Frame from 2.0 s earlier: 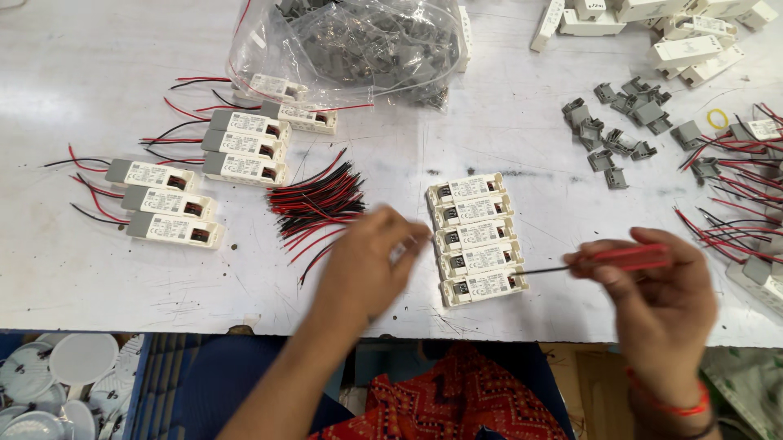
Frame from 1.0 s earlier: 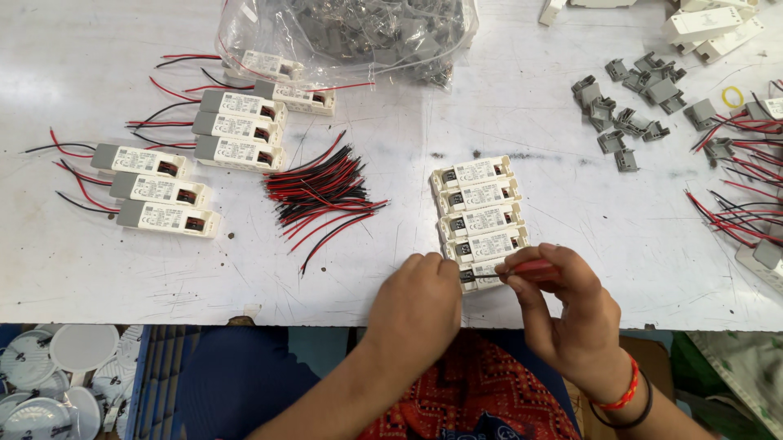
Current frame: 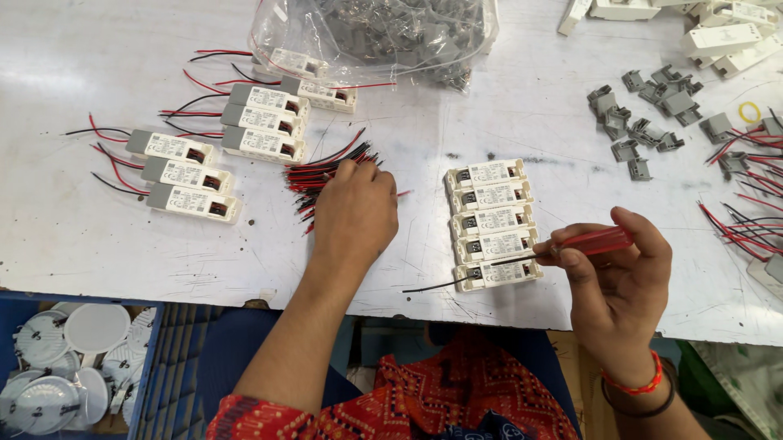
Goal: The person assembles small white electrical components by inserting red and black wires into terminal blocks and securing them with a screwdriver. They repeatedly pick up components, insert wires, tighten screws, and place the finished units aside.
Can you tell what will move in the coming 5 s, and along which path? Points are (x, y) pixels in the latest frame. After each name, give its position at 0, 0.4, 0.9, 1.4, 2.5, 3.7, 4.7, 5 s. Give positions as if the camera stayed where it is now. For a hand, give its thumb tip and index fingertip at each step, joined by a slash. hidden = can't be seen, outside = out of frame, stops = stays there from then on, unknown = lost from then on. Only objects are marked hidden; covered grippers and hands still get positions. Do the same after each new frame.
red-handled screwdriver: (563, 249) (546, 257) (532, 265) (531, 267) (554, 237) (532, 235) (558, 230) (556, 229)
short red wire: hidden (467, 266) hidden hidden (452, 275) stops
left hand: (390, 196)/(385, 193) (457, 269)/(447, 266) (459, 276)/(449, 278) (467, 278)/(460, 278) (445, 223)/(438, 221) (452, 240)/(454, 237) (360, 206)/(361, 205) (362, 216)/(360, 215)
right hand: (569, 254)/(614, 211) (551, 264)/(588, 219) (532, 272)/(566, 230) (531, 274)/(565, 234) (560, 242)/(603, 200) (537, 239)/(568, 198) (564, 233)/(605, 199) (563, 230)/(605, 196)

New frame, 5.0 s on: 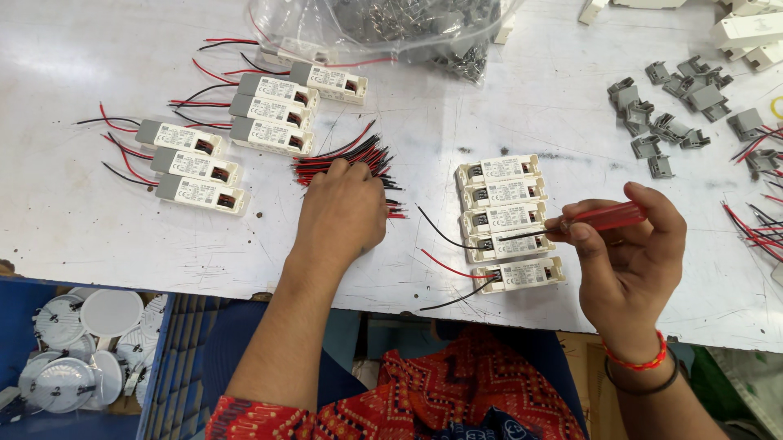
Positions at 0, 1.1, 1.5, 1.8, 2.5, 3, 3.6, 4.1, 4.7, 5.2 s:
red-handled screwdriver: (573, 225) (557, 234) (558, 238) (547, 242) (600, 219) (590, 229) (554, 211) (537, 215) (554, 205) (569, 200)
left hand: (370, 206)/(369, 205) (471, 259)/(478, 248) (475, 258)/(481, 249) (483, 267)/(491, 252) (436, 225)/(450, 220) (382, 204)/(379, 201) (469, 227)/(459, 229) (473, 235)/(462, 239) (413, 218)/(414, 222) (379, 208)/(375, 207)
right hand: (580, 226)/(628, 191) (562, 242)/(602, 198) (559, 245)/(594, 202) (544, 250)/(576, 211) (602, 222)/(652, 193) (596, 232)/(641, 202) (555, 218)/(597, 177) (533, 221)/(565, 181) (559, 207)/(599, 172) (576, 201)/(617, 171)

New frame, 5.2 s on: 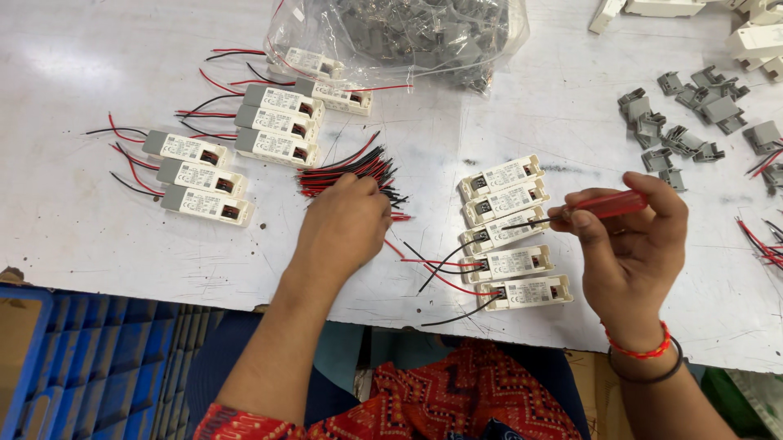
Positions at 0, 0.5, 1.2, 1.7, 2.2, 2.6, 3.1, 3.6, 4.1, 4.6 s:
red-handled screwdriver: (575, 213) (545, 220) (536, 225) (545, 215) (577, 196) (580, 205) (550, 198) (542, 194) (525, 194) (528, 188)
left hand: (383, 216)/(380, 215) (466, 238)/(472, 230) (469, 251)/(473, 237) (463, 239)/(465, 236) (378, 218)/(374, 209) (394, 197)/(389, 198) (455, 214)/(454, 213) (456, 219)/(454, 216) (458, 227)/(457, 215) (461, 219)/(461, 213)
right hand: (583, 214)/(625, 184) (551, 226)/(585, 186) (535, 231)/(564, 190) (553, 220)/(590, 184) (579, 197)/(621, 169) (585, 210)/(628, 180) (556, 204)/(593, 171) (545, 198)/(581, 162) (522, 198)/(546, 153) (528, 193)/(555, 145)

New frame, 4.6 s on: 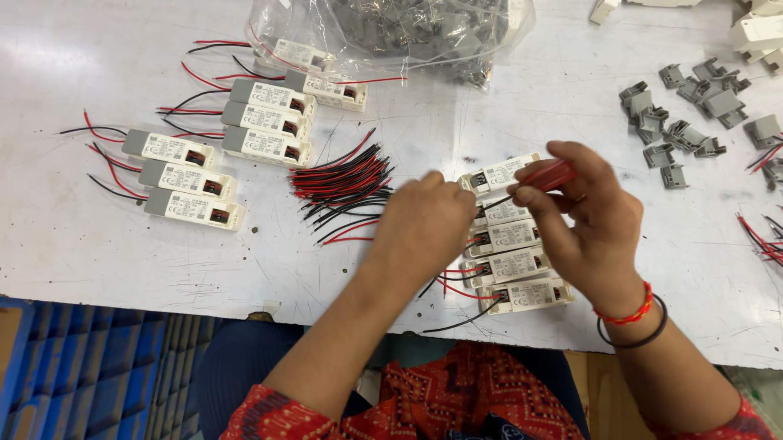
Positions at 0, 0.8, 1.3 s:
red-handled screwdriver: (529, 187) (562, 168) (553, 166)
left hand: (459, 218)/(459, 211) (433, 216)/(435, 219) (456, 187)/(461, 185)
right hand: (528, 192)/(557, 142) (566, 163)/(605, 133) (557, 164)/(593, 130)

